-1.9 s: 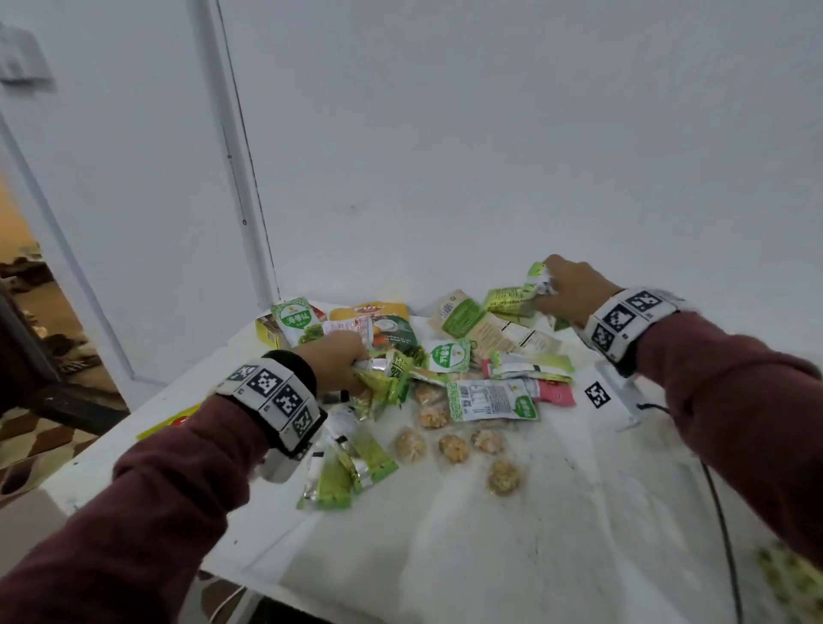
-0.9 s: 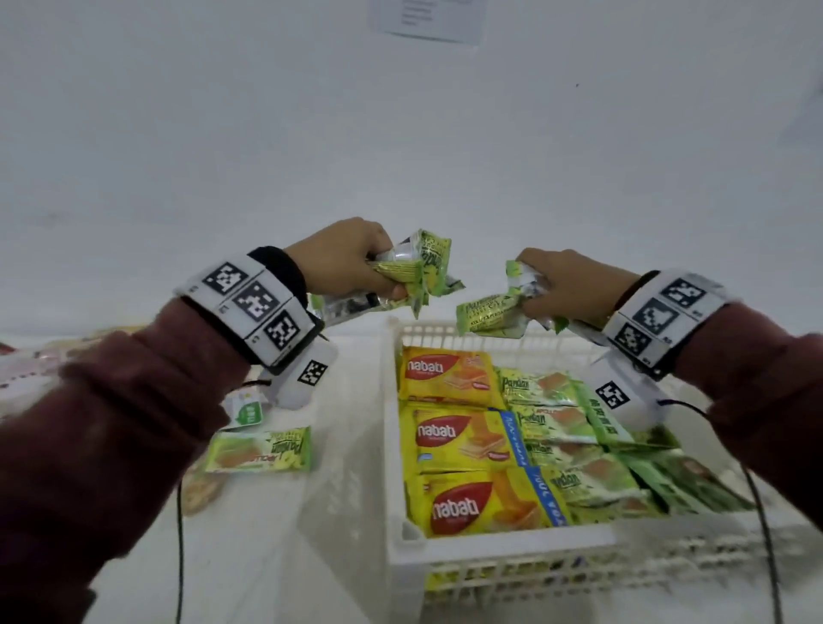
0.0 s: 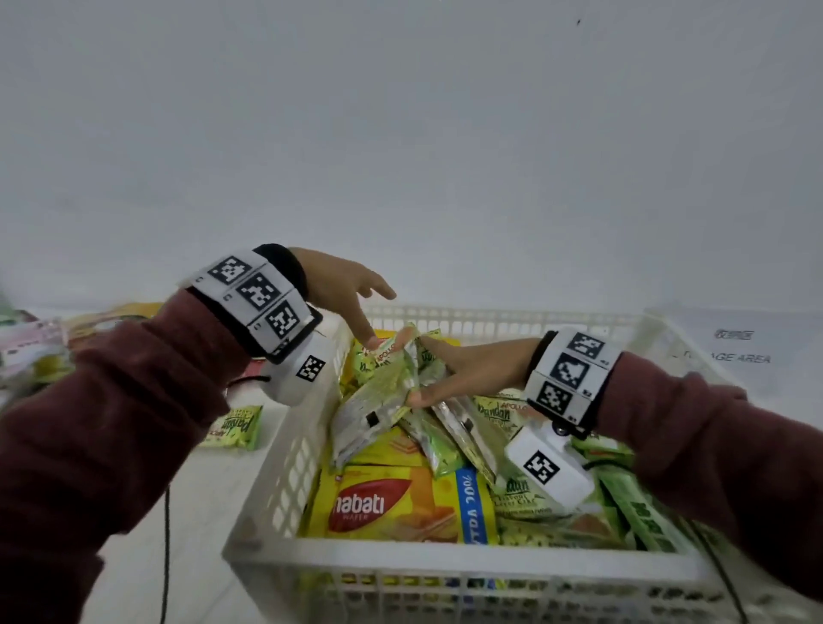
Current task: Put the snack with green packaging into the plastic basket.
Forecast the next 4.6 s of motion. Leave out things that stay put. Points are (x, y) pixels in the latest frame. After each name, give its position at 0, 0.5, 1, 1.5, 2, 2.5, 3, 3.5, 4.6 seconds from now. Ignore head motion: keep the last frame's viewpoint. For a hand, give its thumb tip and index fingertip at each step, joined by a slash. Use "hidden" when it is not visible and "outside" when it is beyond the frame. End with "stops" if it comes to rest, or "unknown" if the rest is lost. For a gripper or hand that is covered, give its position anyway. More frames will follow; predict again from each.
green Pandan cake packet: hidden hidden (489, 427) (559, 427) (562, 489) (575, 533) stops
green Pandan cake packet: hidden hidden hidden (482, 429) (482, 429) (482, 429) (489, 430) (532, 446) (534, 451)
green Pandan cake packet: hidden hidden hidden hidden hidden hidden (518, 415) (518, 415) (556, 463)
left hand: (380, 344)/(391, 295) (353, 343)/(339, 307) (341, 335)/(341, 305) stops
right hand: (417, 399)/(426, 340) (463, 445)/(459, 391) (501, 391)/(475, 351) (588, 407)/(582, 401) (614, 490)/(589, 467) (563, 494)/(555, 475) (478, 424)/(498, 408) (517, 441)/(515, 429) (534, 424)/(496, 398)

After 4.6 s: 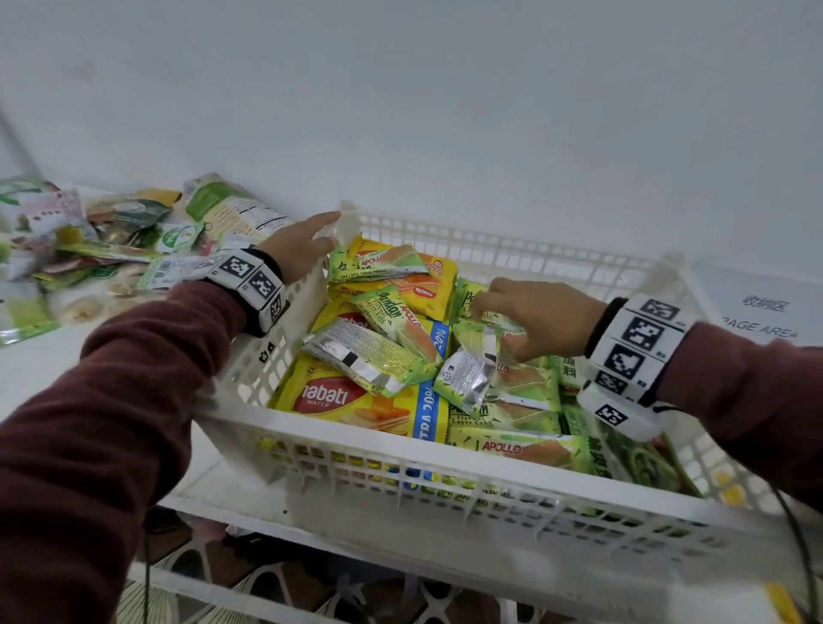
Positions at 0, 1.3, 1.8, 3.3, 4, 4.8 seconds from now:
green Pandan cake packet: (471, 364) (486, 302) (478, 304) hidden hidden hidden
green Pandan cake packet: (378, 264) (378, 264) (378, 264) (382, 263) (477, 316) hidden
green Pandan cake packet: (366, 356) (366, 356) (366, 356) (366, 356) (366, 356) (339, 353)
right hand: (510, 353)/(478, 323) (514, 304)/(494, 285) (526, 328)/(483, 301) (428, 274)/(407, 245) (492, 342)/(465, 315) (351, 386)/(337, 334)

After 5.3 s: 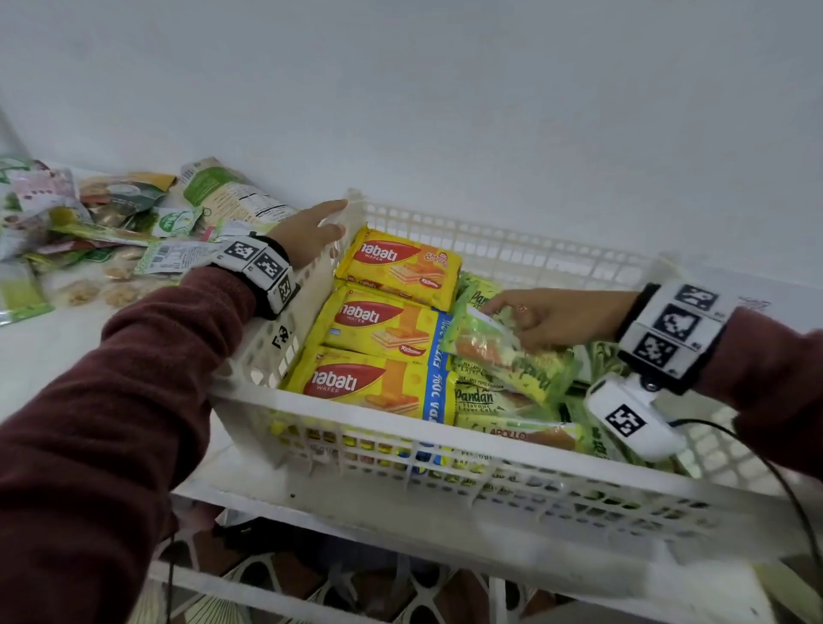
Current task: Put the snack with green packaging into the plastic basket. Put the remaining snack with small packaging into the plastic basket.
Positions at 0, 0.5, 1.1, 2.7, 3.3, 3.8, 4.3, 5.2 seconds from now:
green Pandan cake packet: (509, 355) (467, 350) (502, 357) (512, 362) hidden hidden hidden hidden
white and green seaweed pouch: (176, 257) (176, 257) (176, 257) (176, 257) (176, 257) (166, 255) (189, 247) (220, 235)
bunch of green and pink snack packets: hidden hidden hidden hidden hidden hidden (218, 262) (238, 254)
left hand: (342, 227)/(344, 201) (342, 226)/(344, 201) (342, 225)/(344, 200) (325, 206)/(321, 208) (64, 224)/(72, 211) (122, 267)/(139, 233) (182, 249)/(188, 243) (178, 261)/(197, 222)
right hand: (518, 341)/(480, 324) (465, 344)/(443, 342) (560, 400)/(536, 383) (533, 240)/(507, 232) (139, 186)/(145, 157) (203, 294)/(209, 273) (216, 267)/(226, 257) (230, 258)/(252, 225)

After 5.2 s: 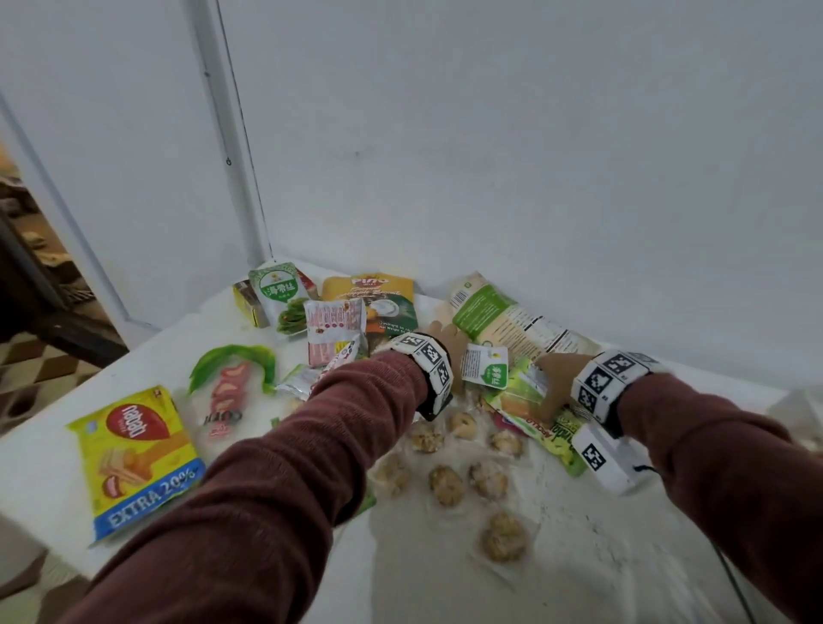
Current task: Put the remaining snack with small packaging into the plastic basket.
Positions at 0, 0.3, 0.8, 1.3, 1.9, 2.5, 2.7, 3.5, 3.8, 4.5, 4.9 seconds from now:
white and green seaweed pouch: (484, 365) (492, 370) (447, 229) (339, 331) (361, 366) (319, 356) (332, 391) (376, 241) outside outside outside
white and green seaweed pouch: hidden hidden hidden hidden hidden hidden hidden (397, 283) outside outside outside
bunch of green and pink snack packets: (530, 405) (536, 410) (518, 337) (353, 312) (379, 301) (393, 382) (387, 399) (623, 255) outside outside outside
large beige and green pouch: (511, 325) (511, 325) (524, 369) (485, 364) (445, 360) (489, 316) stops
left hand: (447, 402)/(456, 346) (454, 394)/(468, 335) (463, 275)/(417, 236) (364, 385)/(343, 357) (347, 421)/(342, 364) (281, 401)/(315, 358) (279, 425)/(326, 364) (364, 309)/(364, 246) outside outside outside
right hand: (535, 418)/(536, 362) (538, 423)/(532, 358) (513, 347)/(524, 314) (341, 307)/(353, 295) (386, 303)/(396, 286) (408, 380)/(394, 366) (391, 405)/(405, 386) (596, 260)/(593, 223) outside outside outside

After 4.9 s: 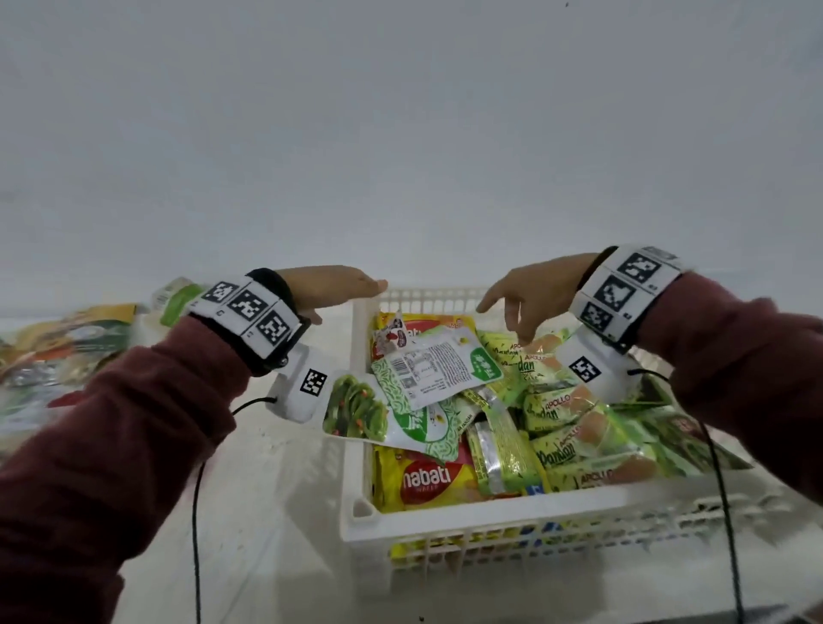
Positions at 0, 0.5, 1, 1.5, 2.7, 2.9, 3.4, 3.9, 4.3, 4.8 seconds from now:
white and green seaweed pouch: (441, 365) (441, 365) (447, 370) (469, 326) (632, 400) stops
white and green seaweed pouch: (392, 414) (392, 414) (392, 414) (392, 414) (392, 414) (392, 414) (392, 414) (416, 451) (439, 419) (675, 391)
left hand: (386, 283)/(372, 287) (376, 319)/(358, 286) (467, 378)/(460, 329) (493, 292)/(482, 291) (662, 333)/(643, 315) (576, 303)/(563, 287) (473, 406)/(464, 364) (439, 442)/(427, 405) (437, 396)/(432, 388) (656, 354)/(661, 357)
right hand: (513, 343)/(476, 309) (489, 400)/(436, 351) (637, 279)/(616, 253) (665, 327)/(664, 298) (673, 323)/(661, 295) stops

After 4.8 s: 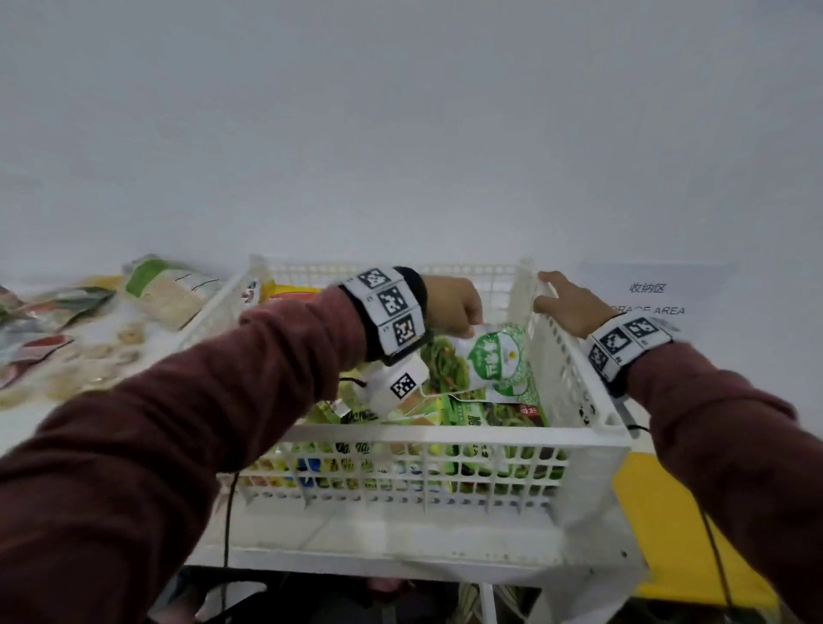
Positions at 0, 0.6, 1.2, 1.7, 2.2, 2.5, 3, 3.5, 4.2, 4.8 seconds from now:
white and green seaweed pouch: (478, 362) (506, 406) (494, 406) (494, 406) (494, 406) (494, 406) (494, 406) (494, 406) (494, 406) hidden
green Pandan cake packet: (309, 357) (309, 357) (309, 357) (307, 367) (318, 319) (361, 260) (387, 316) (385, 313) (364, 310) (339, 308)
green Pandan cake packet: (251, 390) (251, 390) (251, 390) (251, 390) (251, 390) (251, 390) (251, 390) (251, 390) (294, 355) (393, 397)
left hand: (474, 327)/(475, 329) (499, 387)/(500, 380) (283, 192)/(281, 197) (234, 288)/(244, 270) (240, 291)/(251, 265) stops
right hand: (532, 302)/(539, 274) (533, 302)/(539, 275) (528, 291)/(538, 280) (282, 337)/(295, 314) (305, 296)/(296, 271) (382, 262)/(377, 223) (415, 329)/(413, 314) (403, 316)/(396, 303) (329, 332)/(328, 328) (405, 395)/(424, 392)

